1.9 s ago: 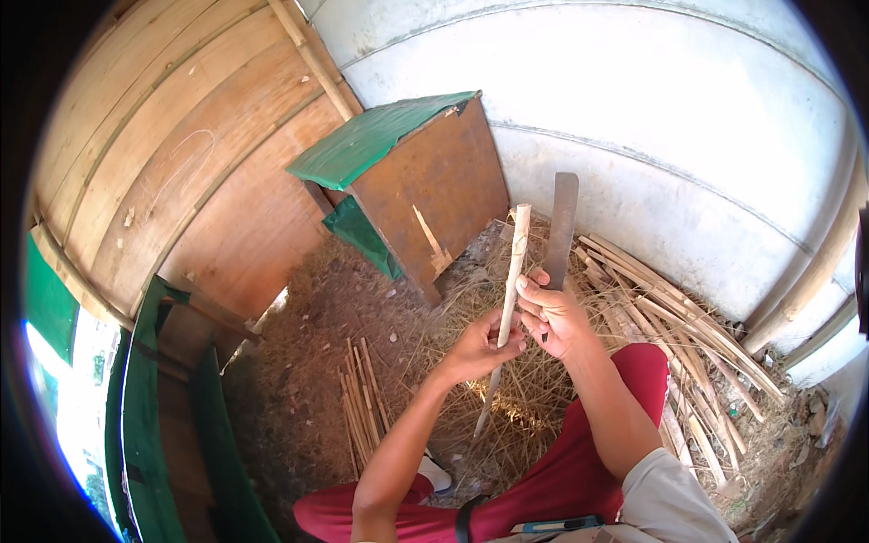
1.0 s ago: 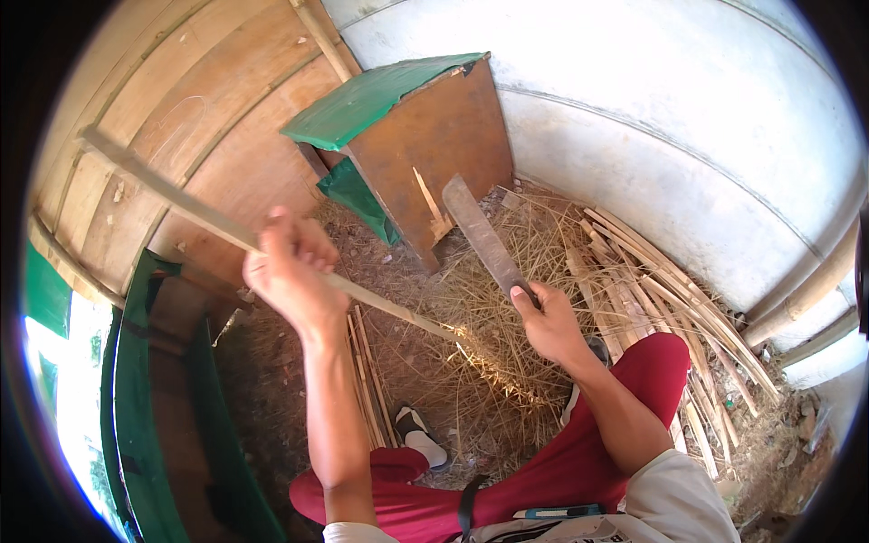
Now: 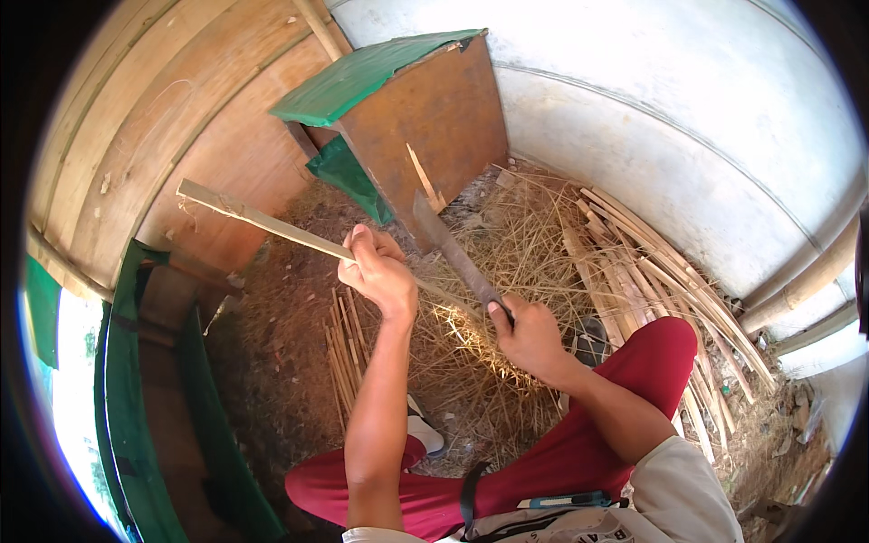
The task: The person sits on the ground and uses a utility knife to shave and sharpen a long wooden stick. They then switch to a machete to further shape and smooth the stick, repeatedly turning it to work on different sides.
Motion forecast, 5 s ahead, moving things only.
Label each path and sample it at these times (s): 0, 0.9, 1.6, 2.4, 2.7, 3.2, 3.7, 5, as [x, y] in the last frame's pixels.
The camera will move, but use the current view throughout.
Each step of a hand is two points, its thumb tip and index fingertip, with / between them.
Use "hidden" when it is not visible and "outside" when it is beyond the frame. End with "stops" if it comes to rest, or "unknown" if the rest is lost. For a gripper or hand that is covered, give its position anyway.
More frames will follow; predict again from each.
long pale bamboo stick: [367, 261] [345, 293] [345, 297] [345, 290] [342, 297] [353, 300] [341, 314] [343, 306]
steel machete: [462, 265] [426, 293] [444, 290] [443, 293] [440, 305] [437, 293] [461, 307] [494, 341]
left hand: [357, 228]/[375, 258] [337, 264]/[349, 294] [367, 272]/[366, 298] [336, 258]/[357, 284] [325, 268]/[350, 292] [342, 274]/[348, 303] [316, 285]/[330, 312] [286, 279]/[293, 302]
right hand: [495, 308]/[504, 315] [456, 331]/[468, 334] [471, 327]/[484, 334] [464, 333]/[477, 341] [458, 349]/[470, 356] [464, 337]/[479, 349] [481, 342]/[490, 347] [517, 368]/[526, 371]

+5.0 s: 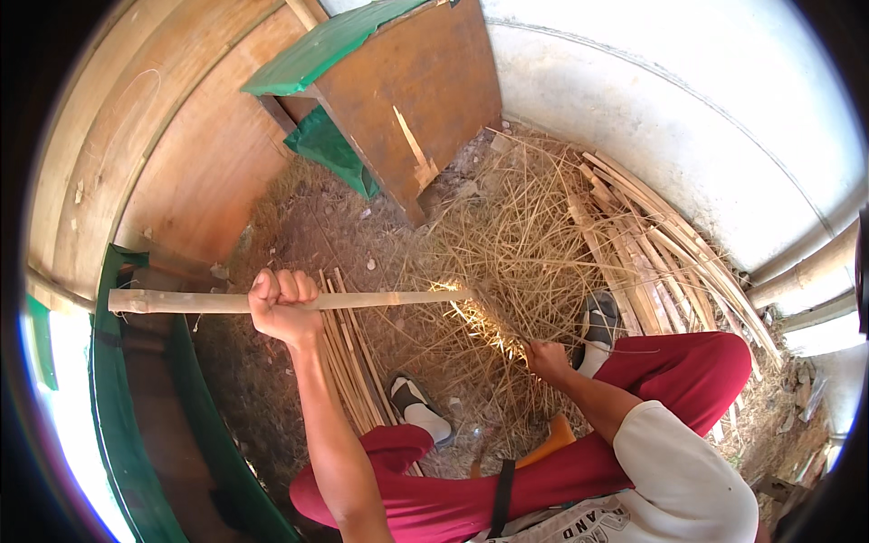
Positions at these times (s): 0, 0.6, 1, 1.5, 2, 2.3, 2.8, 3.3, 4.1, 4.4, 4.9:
long pale bamboo stick: [330, 301] [327, 296] [316, 297] [340, 259] [422, 194] [433, 185] [436, 177] [429, 193] [431, 192] [440, 188] [434, 183]
steel machete: [498, 319] [501, 315] [502, 322] [501, 270] [209, 6] [214, 6] outside [235, 5] outside outside outside
left hand: [260, 277]/[272, 302] [268, 266]/[283, 296] [278, 266]/[300, 296] [336, 226]/[358, 257] [422, 175]/[442, 194] [434, 169]/[448, 184] [436, 161]/[450, 181] [439, 177]/[456, 213] [443, 186]/[457, 194] [450, 186]/[463, 195] [451, 190]/[465, 195]
right hand: [524, 347]/[534, 350] [522, 342]/[531, 346] [524, 348]/[532, 353] [528, 302]/[540, 309] [424, 86]/[542, 217] [410, 59]/[517, 174] [481, 69]/[602, 185] [393, 99]/[506, 202] [464, 104]/[539, 216] [394, 43]/[525, 194] outside/[450, 142]

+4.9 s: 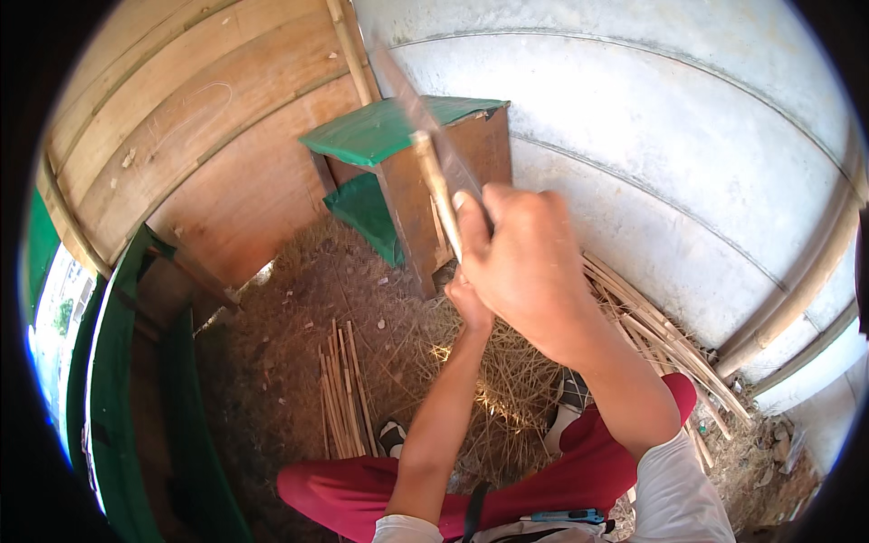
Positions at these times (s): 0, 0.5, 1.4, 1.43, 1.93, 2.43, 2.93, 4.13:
long pale bamboo stick: [459, 255] [448, 264] [310, 362] [309, 365] [337, 382] [335, 402] [343, 387] [508, 277]
steel machete: [437, 143] [432, 130] [652, 429] [649, 436] [644, 459] hidden hidden hidden
blue utility knife: [563, 516] [563, 516] [563, 516] [563, 516] [563, 516] [548, 507] [571, 493] [545, 295]
left hand: [470, 262]/[478, 266] [474, 261]/[471, 263] [215, 349]/[226, 372] [213, 358]/[224, 381] [228, 401]/[239, 419] [240, 402]/[254, 410] [259, 398]/[270, 405] [485, 405]/[440, 342]
right hand: [475, 179]/[496, 220] [463, 198]/[487, 236] [657, 432]/[649, 453] [651, 440]/[641, 461] [637, 468]/[649, 463] [538, 519]/[537, 506] [559, 489]/[560, 482] [536, 252]/[539, 265]

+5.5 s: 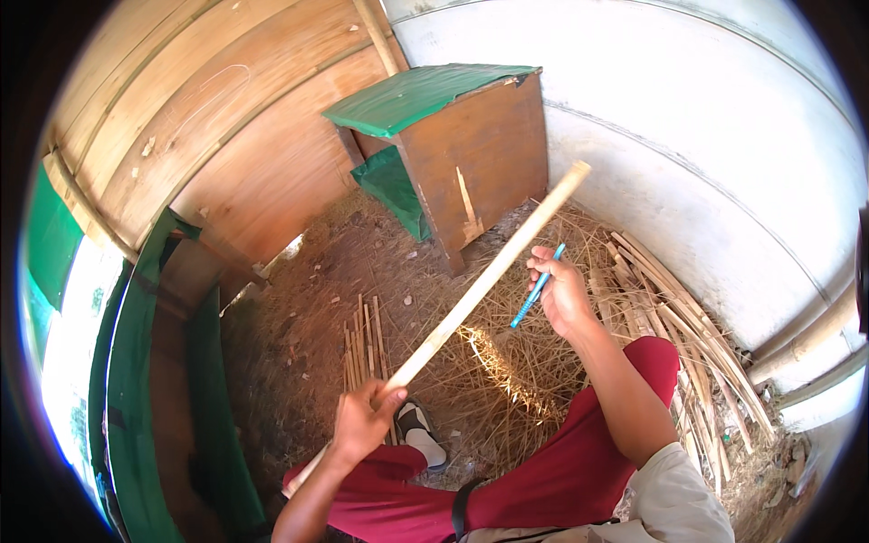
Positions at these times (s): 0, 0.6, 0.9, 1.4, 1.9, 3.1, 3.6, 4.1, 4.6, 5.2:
long pale bamboo stick: [434, 339] [418, 373] [421, 376] [444, 373] [447, 380] [465, 398] [460, 429] [441, 455] [429, 387] [455, 380]
blue utility knife: [538, 286] [502, 311] [483, 346] [487, 352] [495, 357] [517, 342] [528, 327] [579, 316] [513, 347] [505, 367]
left hand: [404, 394]/[390, 397] [401, 428]/[422, 451] [420, 415]/[428, 433] [428, 415]/[446, 433] [433, 417]/[446, 435] [446, 438]/[452, 459] [431, 489]/[432, 508] [392, 519]/[401, 542] [417, 454]/[422, 469] [437, 433]/[449, 458]
right hand: [535, 257]/[532, 254] [489, 314]/[501, 321] [471, 358]/[474, 348] [479, 356]/[483, 349] [488, 361]/[492, 350] [507, 346]/[513, 349] [521, 328]/[526, 334] [568, 315]/[569, 317] [510, 351]/[505, 347] [496, 372]/[502, 373]

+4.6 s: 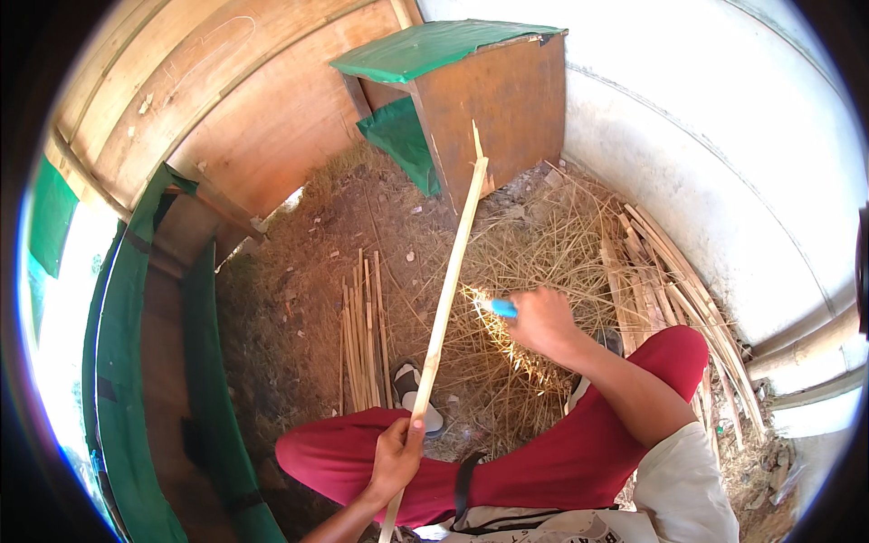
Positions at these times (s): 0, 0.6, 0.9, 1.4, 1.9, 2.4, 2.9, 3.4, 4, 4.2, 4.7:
long pale bamboo stick: [434, 350] [463, 344] [459, 360] [460, 426] [438, 435] [422, 369] [469, 349] [469, 340] [477, 327] [484, 319] [486, 312]
blue utility knife: [523, 312] [514, 333] [508, 328] [554, 293] [580, 285] [512, 294] [515, 312] [518, 304] [528, 295] [537, 283] [545, 269]
left hand: [418, 422]/[423, 438] [441, 401]/[452, 427] [440, 411]/[449, 435] [422, 478]/[427, 504] [393, 503]/[407, 526] [423, 442]/[432, 454] [457, 424]/[468, 425] [451, 358]/[452, 357] [410, 352]/[416, 363] [374, 329]/[376, 351] [408, 297]/[402, 292]
right hand: [522, 317]/[517, 311] [507, 338]/[512, 339] [503, 329]/[510, 334] [544, 289]/[546, 291] [567, 285]/[569, 288] [485, 298]/[504, 315] [482, 295]/[484, 307] [486, 286]/[490, 299] [495, 274]/[500, 287] [506, 260]/[511, 273] [516, 245]/[520, 258]

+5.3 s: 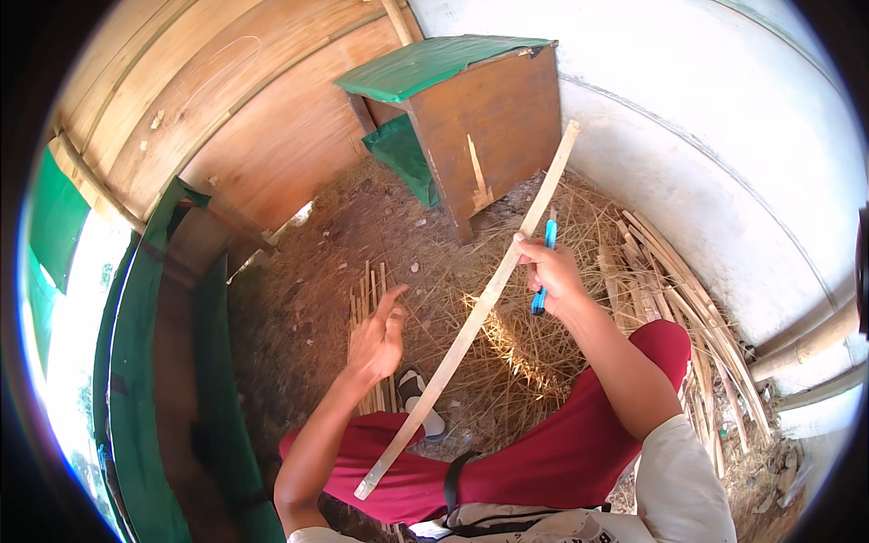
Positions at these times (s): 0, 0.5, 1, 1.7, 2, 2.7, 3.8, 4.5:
long pale bamboo stick: [481, 310] [487, 305] [487, 304] [488, 301] [490, 297] [450, 333] [461, 389] [396, 404]
blue utility knife: [546, 265] [551, 261] [548, 264] [549, 263] [548, 264] [501, 313] [537, 292] [555, 283]
left hand: [387, 311]/[404, 305] [415, 309]/[403, 318] [393, 302]/[389, 265] [420, 323]/[414, 290] [481, 372]/[452, 352] [456, 394]/[427, 408] [447, 467]/[428, 466] [397, 490]/[377, 492]
right hand: [517, 238]/[522, 251] [524, 235]/[528, 247] [522, 235]/[522, 249] [523, 235]/[523, 247] [522, 235]/[520, 247] [494, 315]/[500, 316] [527, 293]/[533, 294] [549, 284]/[554, 286]

